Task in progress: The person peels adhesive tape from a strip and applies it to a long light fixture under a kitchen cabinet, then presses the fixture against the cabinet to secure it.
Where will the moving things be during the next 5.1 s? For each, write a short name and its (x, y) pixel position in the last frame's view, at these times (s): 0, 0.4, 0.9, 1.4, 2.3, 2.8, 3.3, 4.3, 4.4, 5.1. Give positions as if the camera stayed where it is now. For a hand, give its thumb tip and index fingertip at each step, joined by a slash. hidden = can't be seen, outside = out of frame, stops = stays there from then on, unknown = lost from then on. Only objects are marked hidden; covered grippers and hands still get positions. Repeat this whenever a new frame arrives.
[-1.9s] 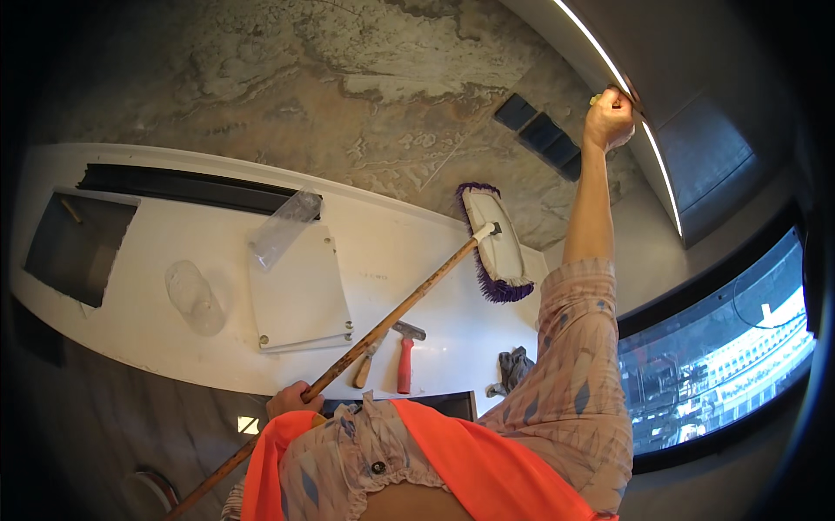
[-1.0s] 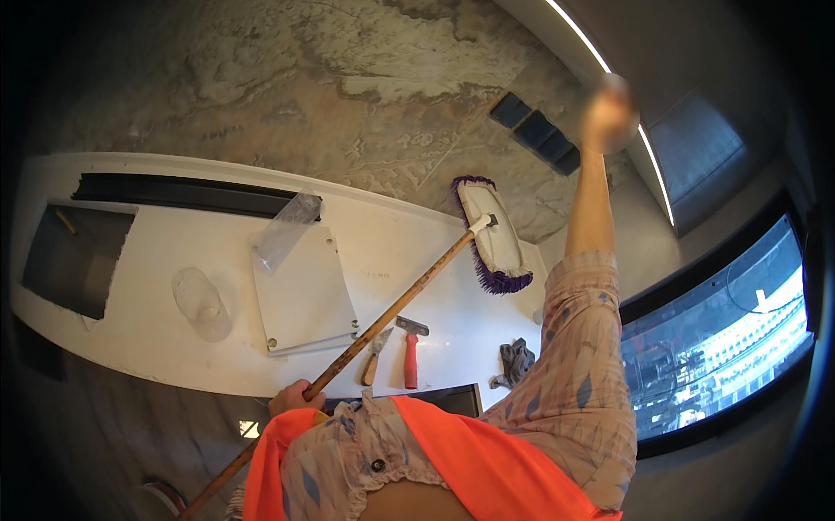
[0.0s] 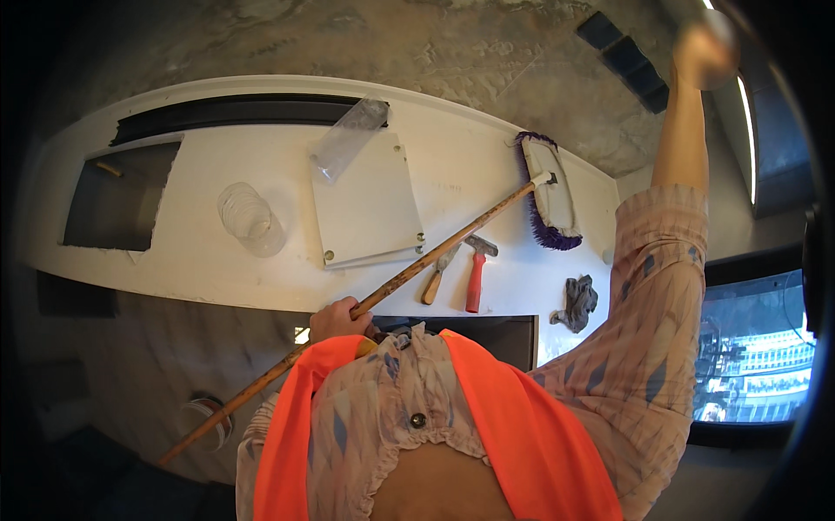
purple mop with wooden handle: (415, 270) (428, 276) (418, 248) (444, 257) stops
crumpled wad of yellow tape: hidden (695, 61) (626, 165) (518, 229) (505, 259) (508, 256) (514, 257) stops
left hand: (368, 317)/(356, 312) (373, 303)/(361, 323) (352, 288)/(337, 285) (547, 107)/(535, 111) (685, 4)/outside (711, 45)/(702, 32) (715, 52)/(704, 44) (710, 41)/(697, 32) stops
right hand: (707, 32)/(703, 33) (709, 52)/(702, 54) (633, 166)/(637, 150) (526, 219)/(518, 216) (507, 251)/(501, 250) (510, 249)/(504, 248) (516, 251)/(512, 246) stops

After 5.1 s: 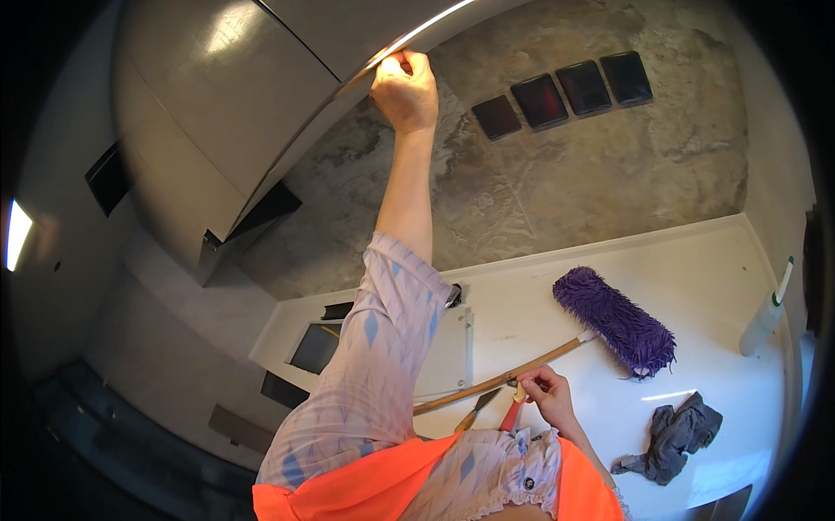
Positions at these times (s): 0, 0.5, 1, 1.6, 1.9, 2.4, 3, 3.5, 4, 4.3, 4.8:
crumpled wad of yellow tape: (519, 392) (517, 389) (530, 294) (430, 277) (439, 337) (448, 364) (451, 374) (453, 378) (455, 380) stops
strip of yellow tape: hidden hidden hidden hidden (387, 55) (387, 55) (387, 55) (401, 50) (386, 65) (384, 61) (367, 80)
left hand: (411, 50)/(412, 60) (416, 46)/(421, 60) (500, 152)/(505, 152) (423, 284)/(428, 278) (433, 343)/(437, 337) (442, 368)/(446, 364) (444, 378)/(448, 375) (446, 381)/(451, 377) (449, 383)/(455, 379) stops
right hand: (523, 382)/(520, 381) (518, 381)/(515, 379) (540, 290)/(537, 279) (441, 148)/(440, 147) (447, 45)/(449, 37) (442, 32)/(451, 34) (435, 45)/(440, 45) (437, 35)/(443, 34) (438, 48)/(440, 49) (424, 43)/(434, 43) (429, 56)/(430, 64)

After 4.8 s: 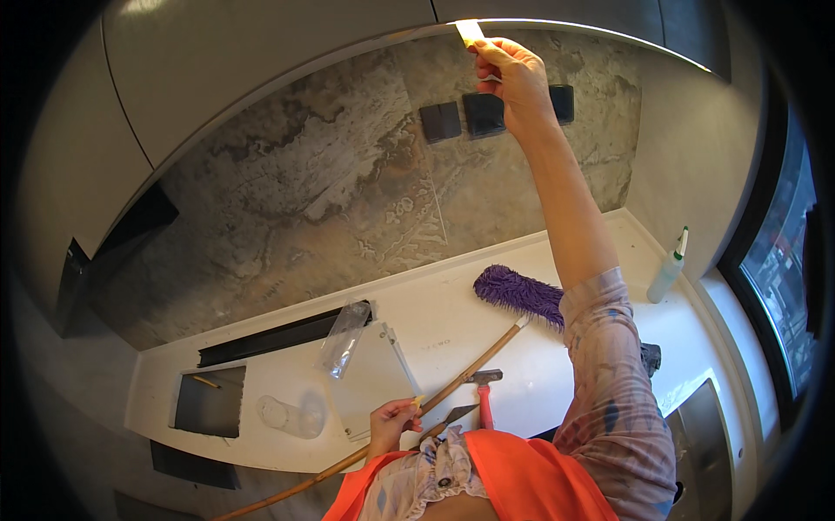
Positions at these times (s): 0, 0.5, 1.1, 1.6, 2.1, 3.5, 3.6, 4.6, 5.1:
crumpled wad of yellow tape: (417, 401) (418, 385) (404, 358) (402, 327) (438, 311) (390, 358) (392, 359) (376, 384) (384, 382)
strip of yellow tape: (470, 34) (496, 43) (485, 39) (506, 198) (436, 296) hidden hidden hidden hidden
left hand: (413, 407)/(413, 402) (410, 391)/(412, 386) (396, 370)/(398, 361) (390, 335)/(395, 328) (431, 304)/(434, 299) (385, 359)/(384, 350) (386, 361)/(386, 352) (372, 383)/(372, 375) (380, 384)/(379, 375)
right hand: (479, 43)/(471, 50) (513, 56)/(502, 64) (509, 62)/(500, 71) (529, 214)/(526, 218) (445, 317)/(445, 313) (426, 28)/(416, 26) (424, 26)/(416, 24) (425, 28)/(426, 19) (427, 30)/(427, 18)

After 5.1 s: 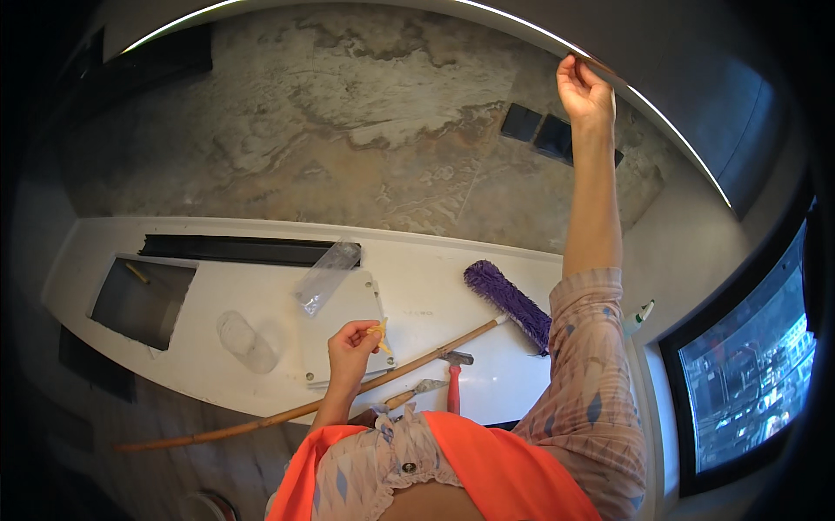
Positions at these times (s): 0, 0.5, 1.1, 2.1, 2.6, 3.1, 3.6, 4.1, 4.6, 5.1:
left hand: (377, 334)/(376, 324) (372, 336)/(371, 327) (380, 336)/(380, 327) (381, 341)/(380, 333) stops
right hand: (582, 60)/(588, 53) (581, 60)/(587, 53) (576, 59)/(582, 52) (573, 56)/(578, 55) (572, 56)/(576, 54) (576, 61)/(580, 59) (572, 55)/(578, 55) (577, 61)/(582, 62) (574, 56)/(579, 55) (576, 64)/(572, 60)

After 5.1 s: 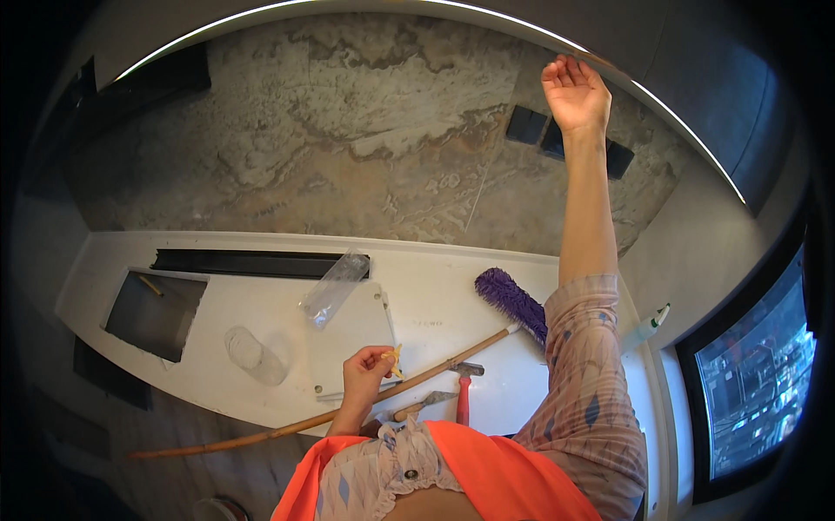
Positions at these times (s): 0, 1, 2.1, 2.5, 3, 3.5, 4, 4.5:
crumpled wad of yellow tape: (395, 357) (396, 360) (395, 342) (375, 267) (459, 289) (555, 308) (548, 307) (510, 323)
strip of yellow tape: (609, 65) (592, 66) (360, 130) (400, 253) (485, 286) hidden hidden hidden
left hand: (393, 359)/(392, 351) (395, 360)/(395, 352) (393, 341)/(394, 331) (371, 272)/(365, 252) (451, 297)/(452, 282) (543, 312)/(546, 305) (542, 318)/(542, 302) (502, 326)/(502, 319)
right hand: (579, 62)/(575, 58) (591, 76)/(587, 78) (407, 152)/(411, 151) (425, 265)/(424, 265) (461, 323)/(464, 317) (553, 317)/(562, 316) (695, 226)/(692, 224) (737, 196)/(734, 192)

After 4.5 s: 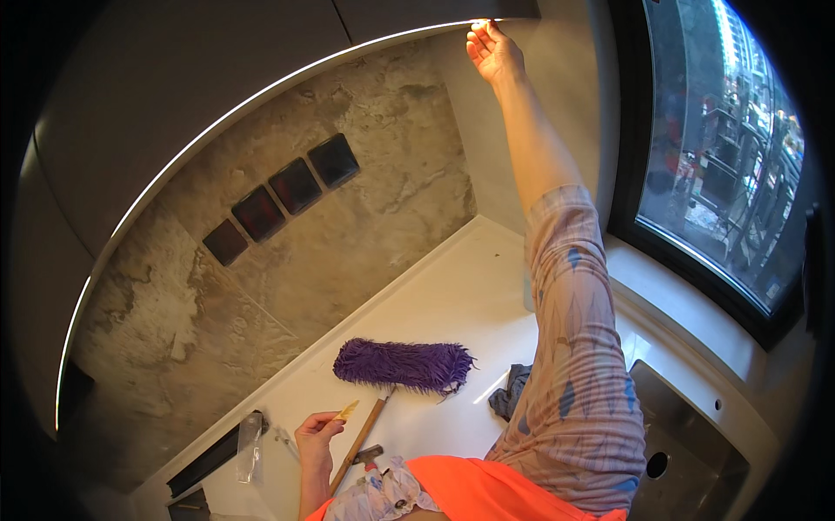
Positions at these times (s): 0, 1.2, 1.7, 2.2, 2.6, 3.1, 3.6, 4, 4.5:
crumpled wad of yellow tape: (346, 412) (364, 413) (364, 419) (364, 418) (361, 413) (349, 323) (342, 346) (324, 361) (311, 394)
strip of yellow tape: (485, 22) (487, 23) (483, 25) (480, 31) (470, 40) (333, 304) (351, 353) hidden hidden
left hand: (338, 421)/(335, 415) (354, 421)/(352, 416) (352, 426)/(351, 422) (354, 425)/(353, 420) (354, 420)/(351, 416) (337, 335)/(332, 329) (331, 342)/(326, 333) (316, 364)/(314, 359) (302, 399)/(300, 395)
right hand: (487, 23)/(481, 24) (485, 31)/(488, 30) (474, 37)/(473, 37) (478, 36)/(475, 34) (468, 50)/(468, 50) (352, 291)/(346, 289) (348, 342)/(349, 339) (339, 355)/(339, 360) (351, 65)/(357, 61)

